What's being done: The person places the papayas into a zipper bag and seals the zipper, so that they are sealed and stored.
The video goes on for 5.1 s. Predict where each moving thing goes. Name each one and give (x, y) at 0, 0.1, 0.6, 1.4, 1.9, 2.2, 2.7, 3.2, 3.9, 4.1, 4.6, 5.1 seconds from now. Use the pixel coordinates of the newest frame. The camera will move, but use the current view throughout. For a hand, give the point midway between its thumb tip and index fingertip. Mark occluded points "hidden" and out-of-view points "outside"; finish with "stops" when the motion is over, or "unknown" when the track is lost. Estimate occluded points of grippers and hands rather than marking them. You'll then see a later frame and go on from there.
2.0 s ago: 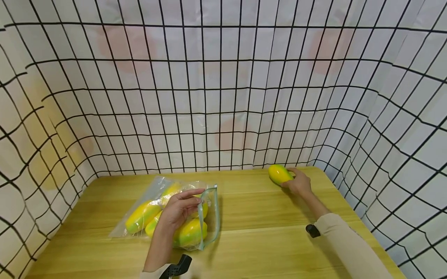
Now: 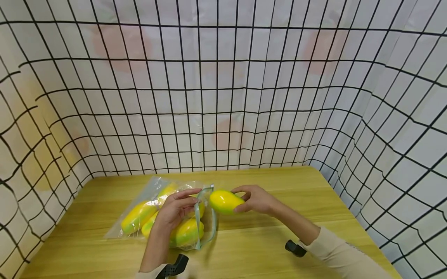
yellow-green papaya: (226, 202) (224, 205) (218, 210) (213, 212) (211, 211) (209, 211) (207, 209) (205, 208) (205, 209) (205, 210) stops
right hand: (235, 201) (233, 203) (227, 208) (219, 210) (217, 210) (218, 210) (216, 205) (214, 205) (213, 208) (214, 209) (214, 214) (213, 217)

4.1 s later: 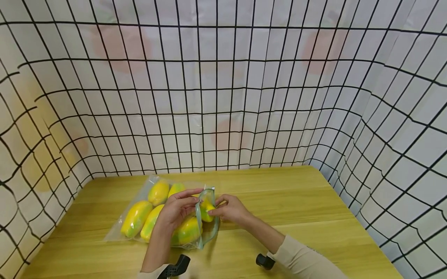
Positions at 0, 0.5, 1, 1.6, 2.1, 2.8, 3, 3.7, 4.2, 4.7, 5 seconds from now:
yellow-green papaya: (205, 210) (204, 213) (203, 212) (200, 210) (199, 209) stops
left hand: (204, 194) (204, 193) (205, 193) (206, 193) (205, 193) (206, 197) (210, 199) (215, 206) (215, 185) (222, 174) (220, 177)
right hand: (214, 209) (215, 215) (213, 217) (209, 213) (210, 212) (226, 208) (229, 206) (234, 205) stops

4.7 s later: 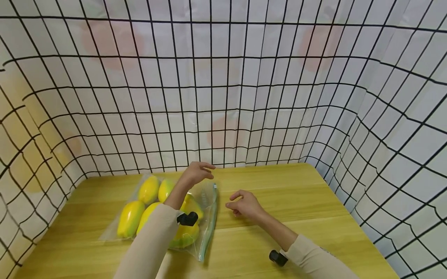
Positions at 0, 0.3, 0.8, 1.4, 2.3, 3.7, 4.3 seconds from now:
left hand: (217, 173) (216, 175) (217, 182) (218, 182) (216, 180) (213, 177) (207, 172)
right hand: (231, 202) (231, 201) (230, 201) (226, 193) (219, 185) (216, 200) (215, 217)

